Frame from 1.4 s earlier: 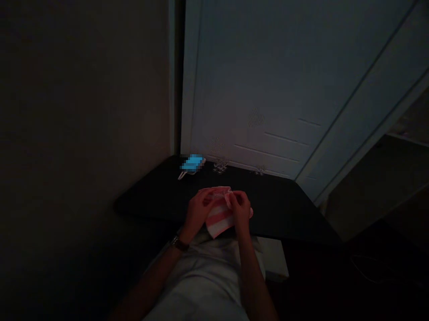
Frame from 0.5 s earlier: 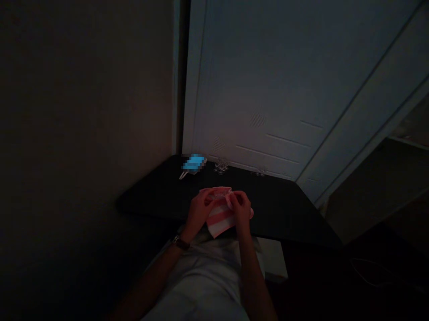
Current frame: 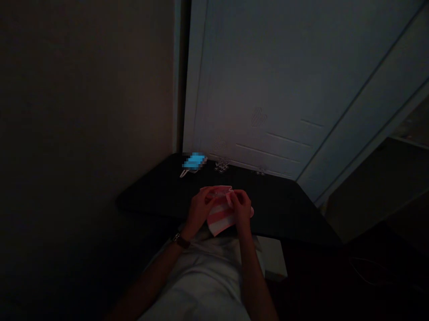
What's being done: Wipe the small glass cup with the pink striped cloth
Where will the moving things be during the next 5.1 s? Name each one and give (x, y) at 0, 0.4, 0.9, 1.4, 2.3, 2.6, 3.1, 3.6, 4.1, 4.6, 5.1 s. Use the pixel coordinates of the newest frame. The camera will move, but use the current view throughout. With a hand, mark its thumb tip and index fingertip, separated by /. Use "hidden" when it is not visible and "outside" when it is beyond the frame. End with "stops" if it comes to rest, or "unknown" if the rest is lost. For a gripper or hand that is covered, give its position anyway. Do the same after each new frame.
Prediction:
left hand: (216, 198)/(219, 189) (218, 199)/(220, 189) (218, 199)/(219, 189) (217, 199)/(220, 189) (218, 196)/(214, 190) (219, 200)/(217, 196) (218, 201)/(216, 198) (215, 201)/(214, 200) (219, 201)/(219, 196) (219, 199)/(222, 193) (219, 199)/(225, 195)
right hand: (234, 193)/(232, 193) (236, 193)/(235, 193) (239, 193)/(236, 194) (238, 193)/(235, 194) (233, 194)/(232, 194) (226, 197)/(225, 195) (224, 198)/(222, 197) (219, 200)/(219, 198) (226, 199)/(222, 198) (228, 198)/(224, 194) (230, 196)/(226, 194)

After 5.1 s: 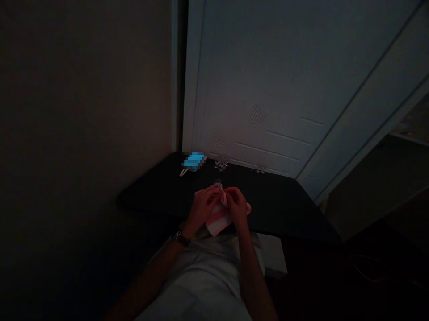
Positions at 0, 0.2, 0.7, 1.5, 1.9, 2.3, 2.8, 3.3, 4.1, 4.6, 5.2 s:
pink striped cloth: (219, 211) (219, 212) (220, 213) (220, 213) (219, 212) (220, 213) (219, 213) (219, 213) (221, 209) (221, 209) (227, 203)
small clear glass cup: (219, 187) (221, 187) (225, 189) (227, 190) (226, 190) (227, 190) (226, 190) (222, 193) (220, 195) (219, 193) (216, 194)
right hand: (229, 195)/(225, 192) (232, 194)/(227, 191) (229, 196)/(230, 190) (225, 195)/(225, 195) (224, 196)/(224, 194) (224, 196)/(225, 195) (225, 196)/(224, 195) (223, 197)/(223, 196) (234, 192)/(234, 192) (234, 194)/(234, 192) (246, 194)/(246, 193)

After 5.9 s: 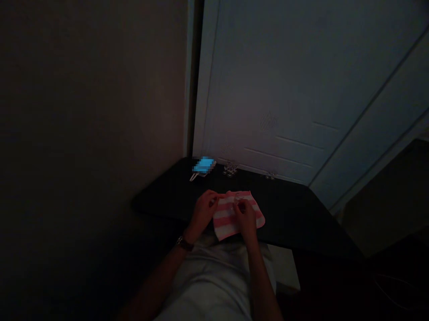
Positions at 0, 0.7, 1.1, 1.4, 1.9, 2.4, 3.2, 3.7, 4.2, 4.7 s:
left hand: (219, 199)/(223, 197) (218, 197)/(218, 196) (229, 202)/(230, 200) (230, 205)/(231, 205) (220, 197)/(222, 194) (222, 197)/(224, 196) (219, 200)/(225, 196) (223, 199)/(225, 195) stops
right hand: (236, 203)/(236, 203) (231, 208)/(230, 209) (232, 205)/(229, 205) (235, 205)/(232, 204) (232, 207)/(231, 207) (232, 207)/(230, 205) (233, 207)/(231, 206) (239, 207)/(237, 199) (238, 206)/(238, 197) (233, 206)/(234, 204)

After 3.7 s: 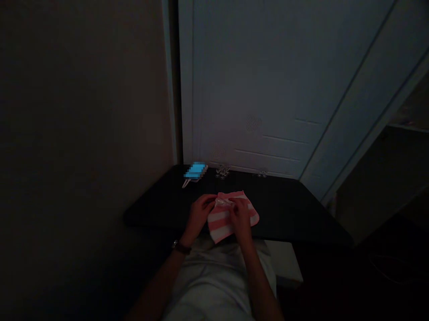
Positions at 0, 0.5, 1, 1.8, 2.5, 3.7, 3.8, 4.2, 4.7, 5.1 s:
small clear glass cup: (225, 202) (226, 202) (222, 202) (222, 203) (222, 204) (221, 205) (221, 205) (219, 205) (231, 204) (233, 194)
right hand: (233, 208)/(230, 201) (232, 207)/(230, 198) (226, 207)/(227, 206) (227, 206)/(228, 209) (226, 208)/(227, 206) (225, 209)/(226, 206) (225, 209)/(226, 206) (223, 208)/(226, 212) (229, 205)/(229, 203) (229, 195)/(230, 196)

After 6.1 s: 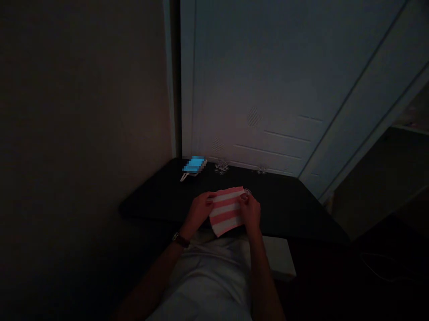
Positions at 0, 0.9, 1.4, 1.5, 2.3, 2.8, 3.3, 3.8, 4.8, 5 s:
small clear glass cup: (246, 195) (223, 199) (216, 198) (216, 199) (220, 199) (219, 199) (221, 200) (221, 201) (244, 205) (246, 205)
left hand: (212, 204)/(218, 196) (221, 203)/(223, 193) (218, 201)/(220, 197) (218, 201)/(220, 197) (219, 203)/(219, 197) (216, 203)/(219, 195) (211, 202)/(217, 197) (215, 204)/(217, 198) (213, 206)/(218, 199) (210, 205)/(218, 200)
right hand: (242, 198)/(241, 195) (228, 203)/(225, 194) (219, 207)/(217, 203) (220, 206)/(218, 201) (222, 203)/(222, 196) (222, 203)/(221, 199) (225, 201)/(224, 202) (224, 202)/(223, 201) (240, 205)/(240, 204) (242, 205)/(241, 204)

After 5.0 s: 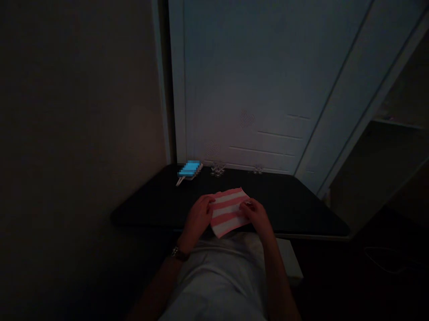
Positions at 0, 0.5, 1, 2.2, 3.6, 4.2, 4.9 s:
small clear glass cup: (247, 204) (229, 198) (228, 197) (247, 201) (232, 201) (223, 197) (223, 199)
left hand: (210, 208)/(217, 202) (211, 207)/(217, 199) (210, 207)/(217, 200) (212, 210)/(216, 204) (213, 211)/(216, 204) (223, 201)/(224, 190) (226, 202)/(228, 194)
right hand: (242, 204)/(241, 204) (227, 199)/(225, 198) (226, 199)/(225, 197) (243, 203)/(242, 202) (229, 201)/(227, 198) (228, 206)/(223, 196) (225, 208)/(221, 200)

